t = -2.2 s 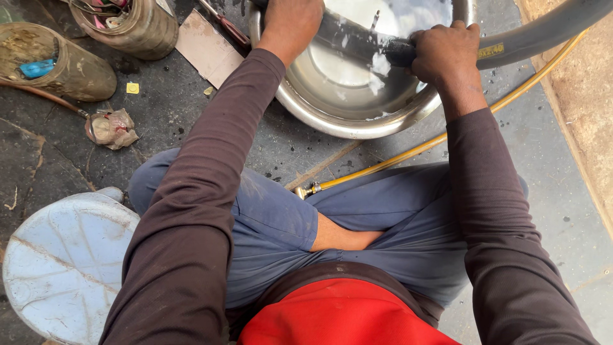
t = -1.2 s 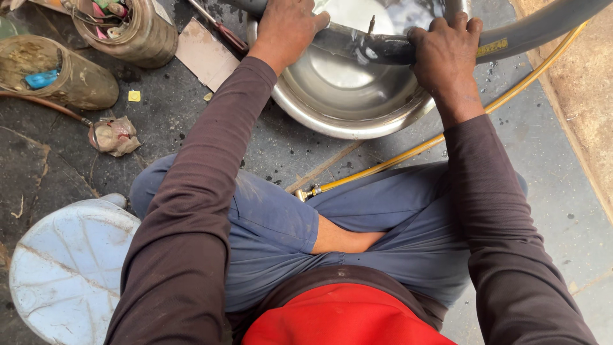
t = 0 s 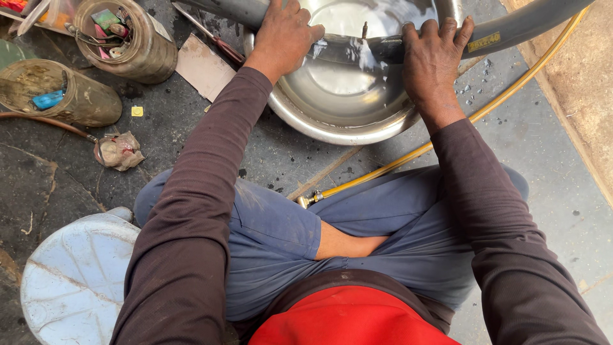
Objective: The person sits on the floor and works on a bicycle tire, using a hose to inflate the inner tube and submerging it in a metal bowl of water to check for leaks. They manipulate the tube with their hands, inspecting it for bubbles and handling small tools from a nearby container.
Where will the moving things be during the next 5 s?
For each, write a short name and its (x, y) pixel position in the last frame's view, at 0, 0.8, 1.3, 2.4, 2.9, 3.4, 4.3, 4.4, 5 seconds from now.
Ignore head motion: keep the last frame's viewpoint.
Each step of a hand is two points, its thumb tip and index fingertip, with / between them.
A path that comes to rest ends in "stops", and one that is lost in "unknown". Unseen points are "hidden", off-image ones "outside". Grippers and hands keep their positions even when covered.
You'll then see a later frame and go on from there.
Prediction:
left hand: (300, 41)/(316, 32) (298, 34)/(312, 30) (299, 37)/(311, 31) (336, 71)/(313, 35) (310, 44)/(318, 40) (311, 48)/(320, 42) (311, 48)/(319, 41) (311, 50)/(320, 41) (316, 45)/(327, 36)
right hand: (420, 45)/(409, 30) (407, 57)/(415, 35) (397, 63)/(406, 43) (394, 58)/(402, 39) (395, 61)/(401, 39) (395, 62)/(402, 40) (395, 61)/(402, 38) (395, 61)/(402, 38) (395, 57)/(406, 43)

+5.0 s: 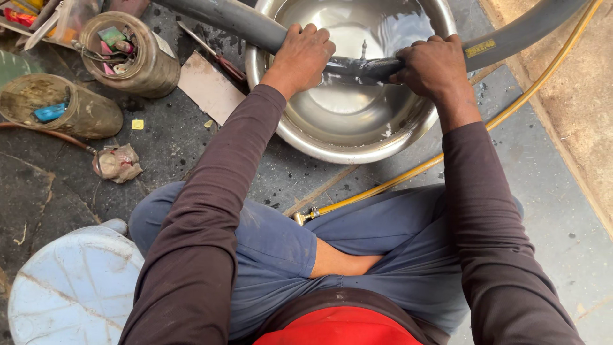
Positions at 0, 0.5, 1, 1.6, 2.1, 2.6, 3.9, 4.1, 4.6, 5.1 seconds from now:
black bicycle inner tube: (363, 70) (363, 70) (361, 71) (367, 64) (359, 80) (376, 82) (361, 96) (359, 93) (361, 104) (358, 121)
clear plastic tool box: (46, 21) (46, 21) (46, 21) (46, 21) (46, 21) outside outside outside outside (546, 235)
left hand: (315, 65)/(325, 56) (314, 68)/(322, 59) (315, 64)/(323, 57) (321, 49)/(333, 29) (275, 55)/(270, 14) (33, 5)/outside outside outside (120, 99)/(91, 93) (473, 250)/(466, 237)
right hand: (392, 78)/(402, 64) (391, 81)/(400, 65) (391, 80)/(400, 60) (400, 80)/(410, 51) (395, 86)/(408, 35) (435, 45)/(463, 13) (426, 54)/(447, 29) (428, 49)/(449, 24) (436, 47)/(449, 20) outside/(612, 217)

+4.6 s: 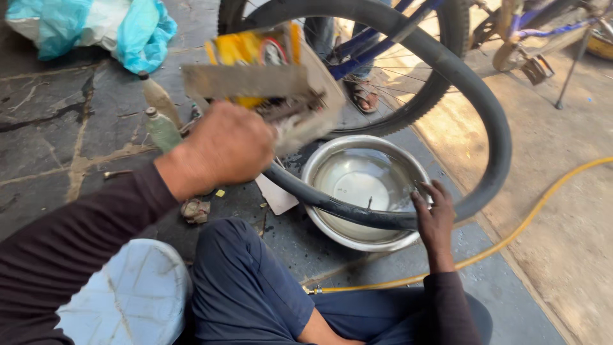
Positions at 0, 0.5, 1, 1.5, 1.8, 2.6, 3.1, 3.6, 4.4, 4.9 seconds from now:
black bicycle inner tube: (367, 218) (363, 226) (363, 226) (345, 222) (350, 225) (351, 226) (355, 227) (360, 227) (354, 222) (370, 224)
clear plastic tool box: (268, 96) (494, 324) outside outside stops
flat dark abrasive strip: (244, 80) (527, 297) outside outside outside outside outside outside stops
yellow printed packet: (257, 50) (559, 309) outside outside outside outside outside outside stops
left hand: (266, 149)/(257, 145) (435, 324)/(430, 313) (415, 303)/(433, 301) (292, 224)/(294, 221) (302, 231)/(305, 226) (307, 234)/(306, 230) (315, 236)/(315, 230) (322, 237)/(321, 230) (315, 211)/(318, 198) (328, 209)/(330, 198)
right hand: (415, 194)/(424, 184) outside/(560, 341) outside outside outside outside outside outside outside outside

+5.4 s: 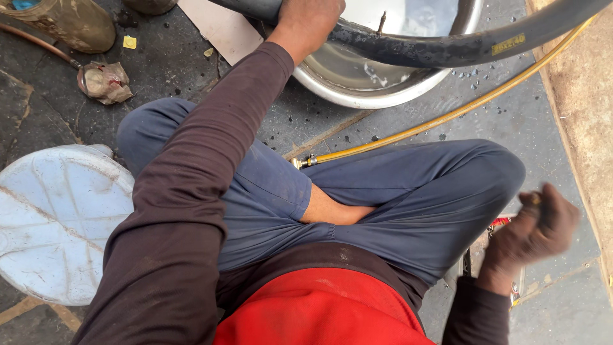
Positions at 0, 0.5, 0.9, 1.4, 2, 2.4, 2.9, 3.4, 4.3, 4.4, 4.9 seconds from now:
black bicycle inner tube: (381, 48) (388, 51) (412, 77) (446, 101) (439, 101) (431, 98) (426, 90) (433, 79) (330, 14) (336, 19) (353, 13)
small thin wooden stick: (534, 199) (475, 148) (418, 98) (423, 131) (415, 129) (403, 121) hidden hidden hidden hidden hidden
left hand: (319, 12)/(327, 10) (329, 57)/(340, 16) (346, 93)/(344, 63) (372, 145)/(360, 118) (374, 146)/(373, 113) (374, 140)/(376, 108) (372, 133)/(378, 107) (369, 113)/(373, 93) outside (259, 8)/outside (314, 20)/outside
right hand: (537, 200)/(540, 184) (490, 158)/(488, 150) (435, 110)/(438, 105) (433, 139)/(441, 141) (417, 134)/(428, 135) (403, 122)/(412, 120) (389, 113)/(401, 105) (392, 102)/(407, 99) (446, 24)/outside (445, 24)/outside (429, 27)/outside

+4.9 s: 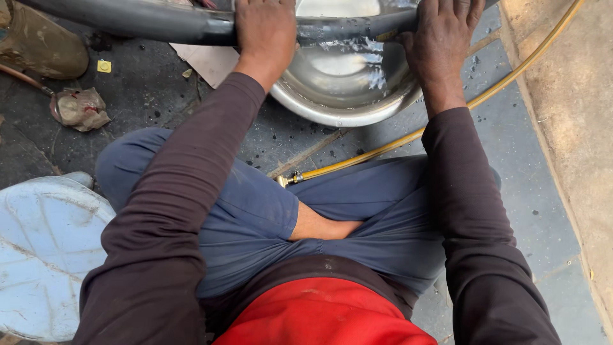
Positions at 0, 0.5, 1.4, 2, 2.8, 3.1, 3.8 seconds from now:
black bicycle inner tube: (330, 29) (333, 29) (332, 26) outside (323, 9) (325, 11) outside
left hand: (292, 36)/(283, 6) (288, 21)/(283, 13) (294, 17)/(289, 11) (263, 9)/outside (290, 9)/outside outside outside
right hand: (406, 40)/(425, 8) (405, 35)/(419, 16) (407, 24)/outside (432, 28)/(464, 1) outside outside outside

